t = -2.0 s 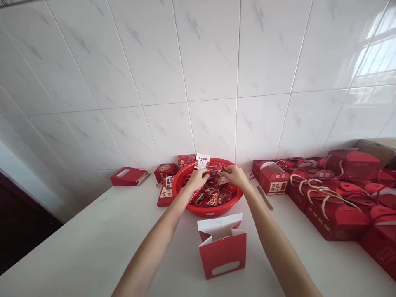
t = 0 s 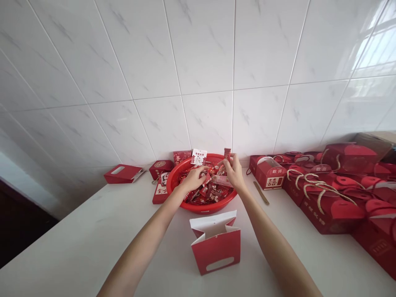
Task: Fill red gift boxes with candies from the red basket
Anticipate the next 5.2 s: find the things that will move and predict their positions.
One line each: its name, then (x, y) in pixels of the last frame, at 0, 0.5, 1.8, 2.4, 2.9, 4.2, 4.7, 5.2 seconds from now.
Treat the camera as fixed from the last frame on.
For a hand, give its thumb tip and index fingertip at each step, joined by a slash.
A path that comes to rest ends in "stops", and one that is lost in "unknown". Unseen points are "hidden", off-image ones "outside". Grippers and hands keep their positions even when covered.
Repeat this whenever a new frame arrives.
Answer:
handful of red candy packets: (227, 159) (217, 170) (221, 173) (221, 174) (220, 173) (223, 170) stops
left hand: (205, 176)/(211, 168) (210, 169)/(212, 169) (208, 173)/(204, 170) (196, 156)/(201, 164) (195, 173)/(200, 164) (195, 165)/(200, 162) (204, 189)/(211, 180) (202, 167)/(202, 167)
right hand: (225, 159)/(227, 159) (210, 171)/(215, 171) (220, 167)/(221, 165) (218, 169)/(219, 165) (213, 170)/(214, 166) (218, 165)/(223, 164) stops

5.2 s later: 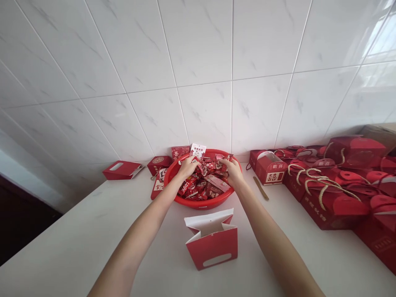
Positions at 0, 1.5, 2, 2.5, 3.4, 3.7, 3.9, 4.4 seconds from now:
red gift box with oval window: (212, 243) (212, 243) (212, 243) (216, 225) (210, 223) stops
handful of red candy packets: (223, 164) (221, 165) (236, 152) (218, 178) (209, 195) (209, 200) (208, 202) hidden
left hand: (199, 163)/(200, 162) (211, 162)/(203, 170) (186, 202)/(195, 201) (206, 197)/(208, 200) (207, 214)/(210, 197) (207, 217)/(212, 198) (207, 217)/(209, 201) (207, 216)/(210, 195)
right hand: (218, 160)/(221, 159) (216, 159)/(219, 160) (224, 152)/(226, 147) (209, 182)/(212, 178) (206, 199)/(206, 202) (209, 203)/(209, 208) (205, 208)/(201, 212) (194, 176)/(215, 185)

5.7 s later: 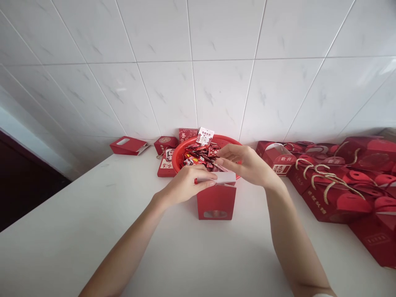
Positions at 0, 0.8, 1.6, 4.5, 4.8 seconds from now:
red gift box with oval window: (217, 199) (217, 201) (235, 206) hidden hidden
red gift box with oval window: (129, 146) (129, 146) (129, 146) (121, 143) (124, 136)
left hand: (214, 181)/(218, 180) (212, 195)/(213, 191) (206, 184)/(204, 186) (121, 147)/(125, 144) (94, 126)/(97, 125)
right hand: (216, 160)/(216, 162) (222, 185)/(226, 190) (255, 194)/(253, 199) unknown

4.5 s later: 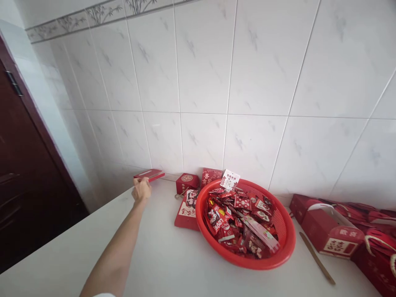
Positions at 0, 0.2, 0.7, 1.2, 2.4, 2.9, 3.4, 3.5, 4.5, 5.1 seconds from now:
red gift box with oval window: (149, 176) (155, 172) (207, 272) outside outside stops
long pink candy packet: (260, 232) (260, 232) (260, 232) (260, 232) hidden (252, 203) (255, 195) (255, 197) hidden hidden
red and gold snack packet: hidden hidden hidden hidden hidden hidden hidden hidden (259, 212) (261, 200)
left hand: (149, 181)/(152, 179) (135, 163)/(138, 162) (209, 188)/(205, 191) outside/(292, 296) (246, 248)/(249, 227) (240, 233)/(244, 231) (247, 222)/(250, 221) (250, 217)/(251, 216) (258, 204)/(251, 200) (256, 204)/(250, 204)

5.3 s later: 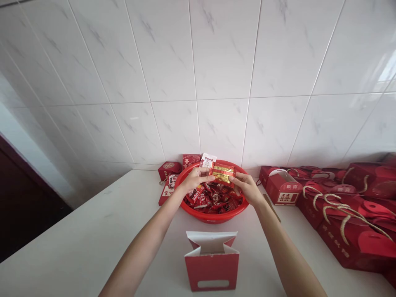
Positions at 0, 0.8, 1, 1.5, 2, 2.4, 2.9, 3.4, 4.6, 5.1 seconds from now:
red and gold snack packet: (223, 172) (224, 184) (225, 187) (219, 195) (227, 186) (231, 195) stops
handful of red candy packets: hidden hidden hidden (223, 167) (221, 168) (225, 172) (236, 177) (240, 177) (238, 175) (237, 175)
left hand: (217, 178)/(218, 176) (208, 189)/(213, 193) (209, 185)/(213, 189) (216, 184)/(219, 178) (214, 176)/(213, 172) (227, 183)/(222, 174) (215, 185)/(220, 182) (217, 187)/(221, 179) (224, 170)/(223, 167) (225, 170)/(224, 167)

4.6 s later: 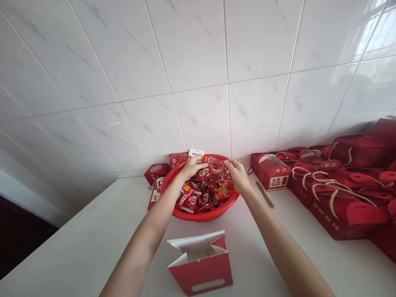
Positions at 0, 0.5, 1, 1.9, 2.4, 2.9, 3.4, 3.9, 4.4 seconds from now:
left hand: (211, 165)/(210, 162) (212, 165)/(211, 161) (214, 164)/(215, 162) (211, 168)/(217, 166) (218, 167)/(214, 163) (218, 173)/(216, 174) (206, 183)/(211, 179) (221, 200)/(228, 200) (216, 198)/(219, 193)
right hand: (223, 160)/(223, 167) (218, 165)/(220, 168) (219, 162)/(220, 164) (215, 172)/(217, 166) (215, 167)/(219, 163) (219, 163)/(222, 162) (222, 161)/(227, 161) stops

